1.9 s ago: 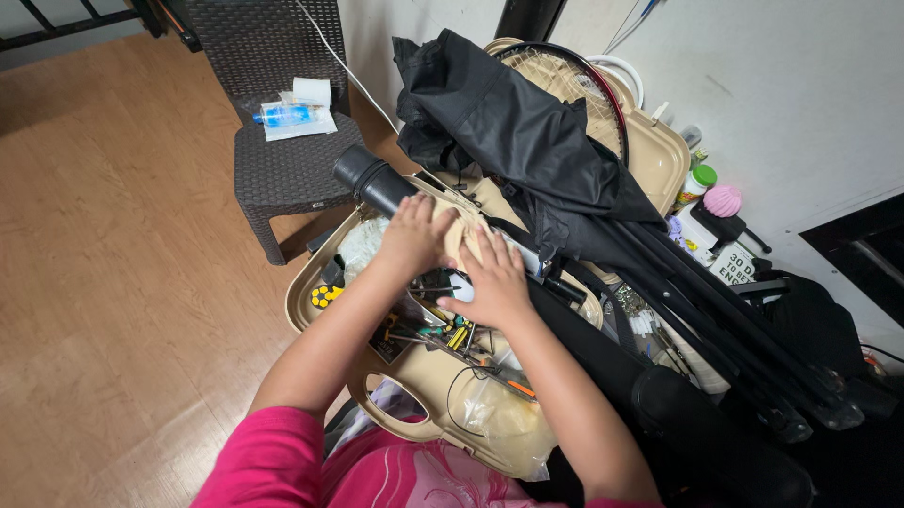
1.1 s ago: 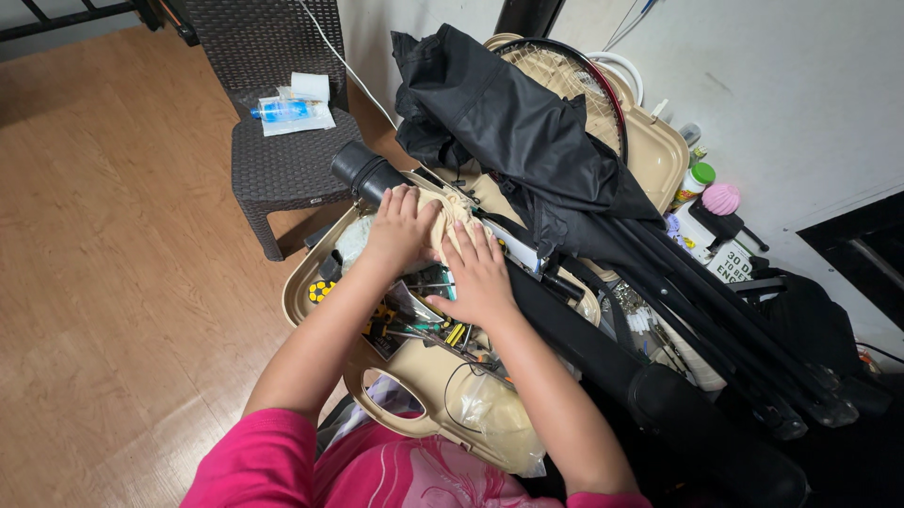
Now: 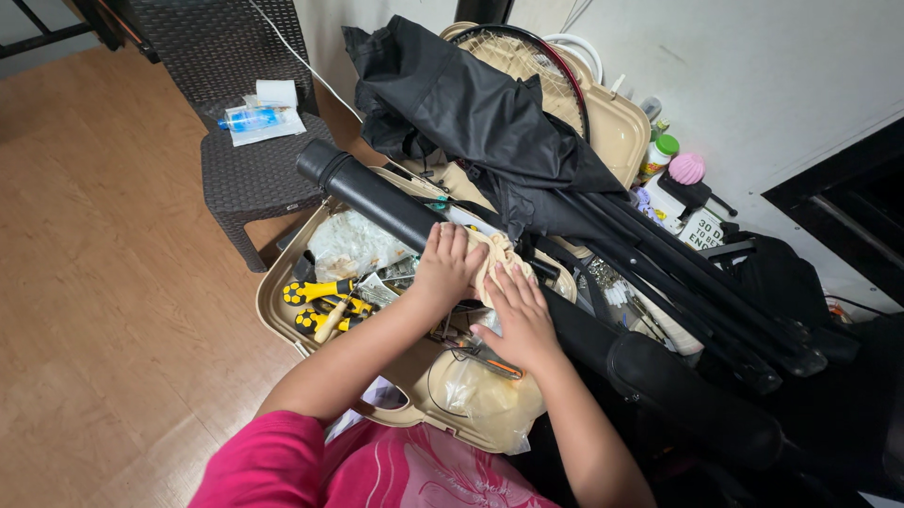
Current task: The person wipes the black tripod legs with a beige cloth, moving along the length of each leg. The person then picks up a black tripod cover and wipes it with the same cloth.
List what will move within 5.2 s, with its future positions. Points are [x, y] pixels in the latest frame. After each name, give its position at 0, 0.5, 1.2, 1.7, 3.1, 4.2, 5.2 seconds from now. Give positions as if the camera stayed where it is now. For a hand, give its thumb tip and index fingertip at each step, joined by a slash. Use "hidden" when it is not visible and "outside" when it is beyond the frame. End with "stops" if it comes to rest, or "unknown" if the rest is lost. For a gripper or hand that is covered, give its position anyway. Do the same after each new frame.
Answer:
beige cloth: [496, 258] [531, 280] [551, 298] [513, 272] [398, 202] [444, 225] [497, 262]
left hand: [478, 296]/[483, 238] [505, 316]/[518, 265] [532, 318]/[550, 272] [503, 284]/[506, 244] [398, 214]/[387, 180] [447, 260]/[432, 210] [494, 294]/[486, 240]
right hand: [477, 327]/[488, 278] [505, 348]/[520, 300] [526, 339]/[558, 301] [487, 319]/[523, 269] [390, 261]/[411, 202] [432, 293]/[453, 236] [478, 326]/[502, 272]

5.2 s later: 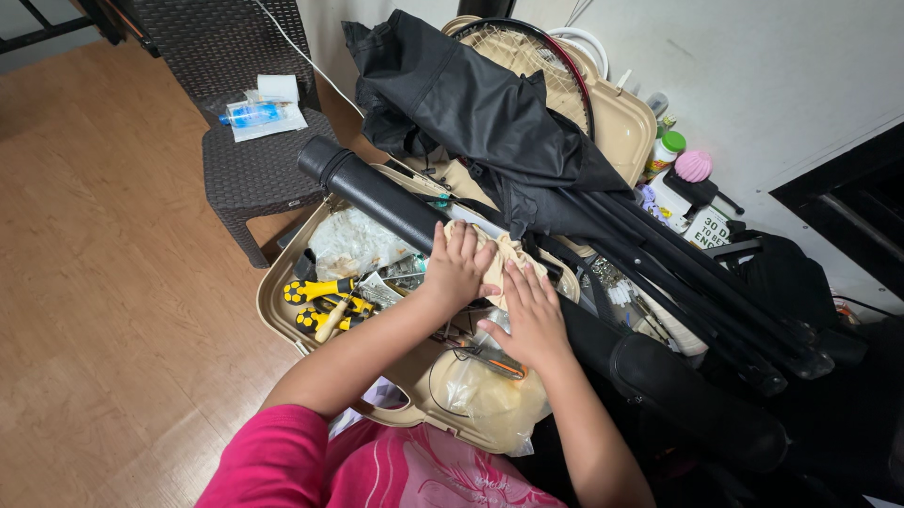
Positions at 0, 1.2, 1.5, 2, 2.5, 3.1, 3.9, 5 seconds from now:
beige cloth: [501, 260] [571, 297] [564, 293] [550, 284] [524, 273] [495, 260] [559, 296] [493, 258]
left hand: [498, 292]/[490, 238] [545, 330]/[561, 281] [541, 325]/[554, 273] [529, 316]/[538, 263] [510, 299]/[525, 246] [483, 297]/[487, 243] [536, 327]/[552, 286] [483, 279]/[487, 240]
right hand: [481, 324]/[507, 270] [525, 358]/[558, 315] [520, 351]/[553, 307] [507, 344]/[540, 297] [494, 334]/[527, 281] [474, 330]/[500, 276] [526, 354]/[562, 313] [468, 322]/[498, 268]

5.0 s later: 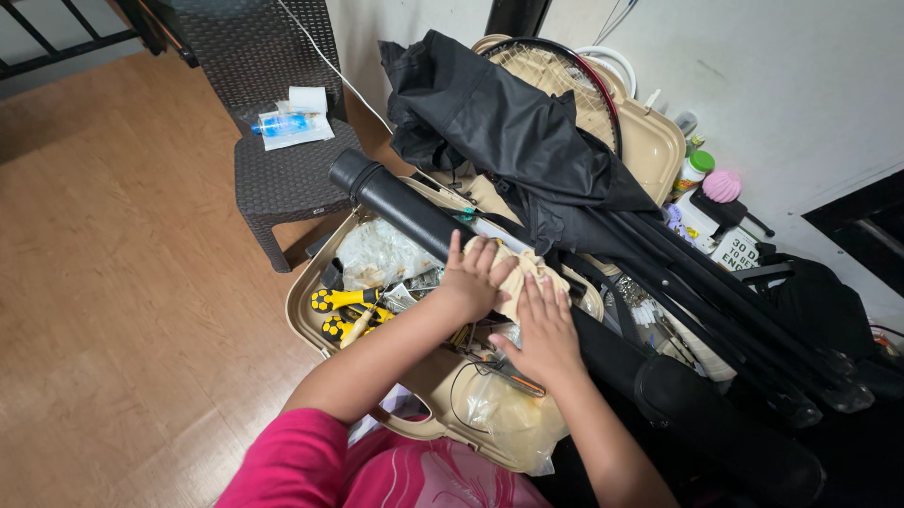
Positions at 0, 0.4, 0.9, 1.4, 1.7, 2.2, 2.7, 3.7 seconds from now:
beige cloth: [520, 274] [488, 251] [466, 236] [437, 216] [427, 212] [432, 219] [457, 238] [526, 284]
left hand: [509, 294]/[514, 255] [478, 273]/[479, 234] [458, 260]/[456, 221] [432, 238]/[427, 203] [423, 224]/[416, 192] [433, 245]/[422, 201] [455, 264]/[447, 220] [510, 313]/[513, 265]
right hand: [493, 337]/[525, 284] [466, 317]/[495, 260] [447, 301]/[474, 245] [421, 282]/[448, 224] [412, 268]/[436, 216] [424, 283]/[443, 227] [451, 302]/[470, 247] [514, 352]/[534, 297]

